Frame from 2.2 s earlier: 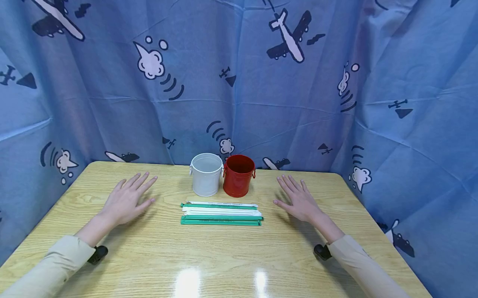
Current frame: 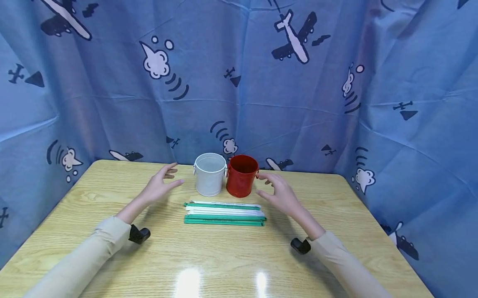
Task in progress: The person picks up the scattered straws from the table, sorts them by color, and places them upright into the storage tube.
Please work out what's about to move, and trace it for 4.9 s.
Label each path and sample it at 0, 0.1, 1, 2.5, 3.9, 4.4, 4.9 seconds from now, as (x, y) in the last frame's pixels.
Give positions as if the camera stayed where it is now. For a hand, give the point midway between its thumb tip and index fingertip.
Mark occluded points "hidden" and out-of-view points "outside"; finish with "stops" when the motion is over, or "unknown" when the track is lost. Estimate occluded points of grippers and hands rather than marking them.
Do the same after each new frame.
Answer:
left hand: (187, 171) (189, 170) (202, 168) (213, 171) stops
right hand: (264, 183) (263, 183) (247, 190) (237, 214) (237, 218) (236, 218) (240, 212)

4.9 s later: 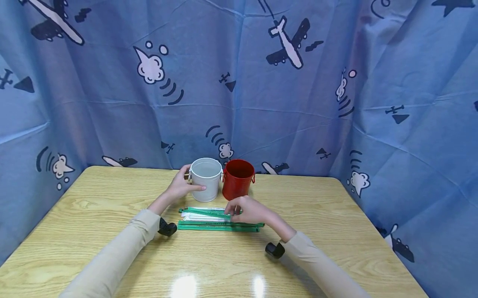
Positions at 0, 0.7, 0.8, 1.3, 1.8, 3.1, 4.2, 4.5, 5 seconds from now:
green wrapped straw: (225, 216) (226, 201) (225, 198) (221, 185) (218, 172) (211, 135) (202, 153) (201, 156) (200, 159)
right hand: (236, 217) (237, 204) (237, 201) (233, 188) (229, 174) (220, 142) (212, 158) (211, 160) (210, 162)

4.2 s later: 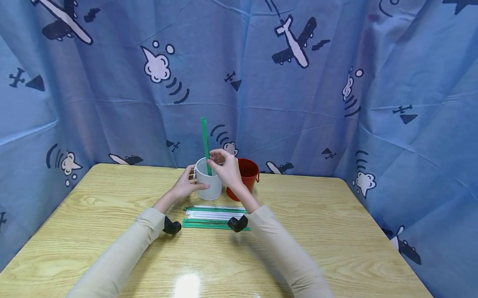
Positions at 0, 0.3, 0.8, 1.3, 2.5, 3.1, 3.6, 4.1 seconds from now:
green wrapped straw: (207, 152) (206, 155) (205, 158) (205, 162) stops
right hand: (217, 157) (216, 159) (215, 161) (214, 164) (226, 186) (232, 203) (232, 218) (231, 224)

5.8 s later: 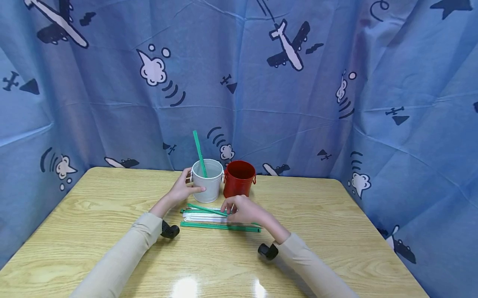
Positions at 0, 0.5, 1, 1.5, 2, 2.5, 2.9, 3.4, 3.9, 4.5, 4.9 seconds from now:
green wrapped straw: (225, 215) (224, 203) (219, 186) (214, 176) (212, 161) (211, 147) (210, 143) (208, 152) (208, 155) (208, 159) (199, 164)
right hand: (233, 216) (231, 204) (228, 187) (224, 177) (222, 164) (221, 151) (220, 147) (217, 152) (218, 157) (219, 163) (218, 163)

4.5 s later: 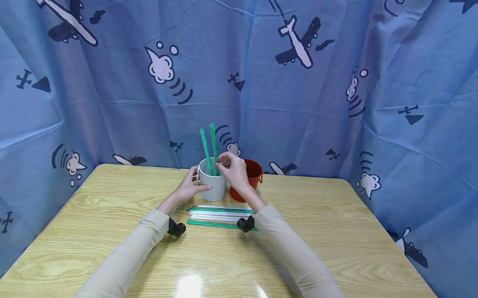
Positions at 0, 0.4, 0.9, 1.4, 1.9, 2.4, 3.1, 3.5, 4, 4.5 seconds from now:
green wrapped straw: (215, 157) (206, 163) stops
right hand: (225, 161) (224, 162) (223, 165) (227, 174) (230, 188) (232, 203) (233, 219) (234, 224) stops

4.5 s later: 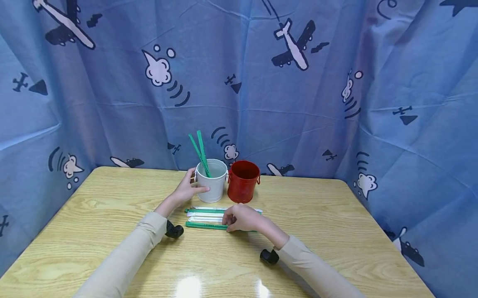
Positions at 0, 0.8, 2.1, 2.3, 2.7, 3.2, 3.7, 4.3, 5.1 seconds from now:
green wrapped straw: (226, 228) (231, 220) (216, 177) (214, 170) (214, 156) (213, 144) (213, 146) (210, 152) (207, 163)
right hand: (233, 228) (239, 221) (227, 179) (225, 172) (224, 160) (224, 150) (223, 149) (220, 155) (219, 164)

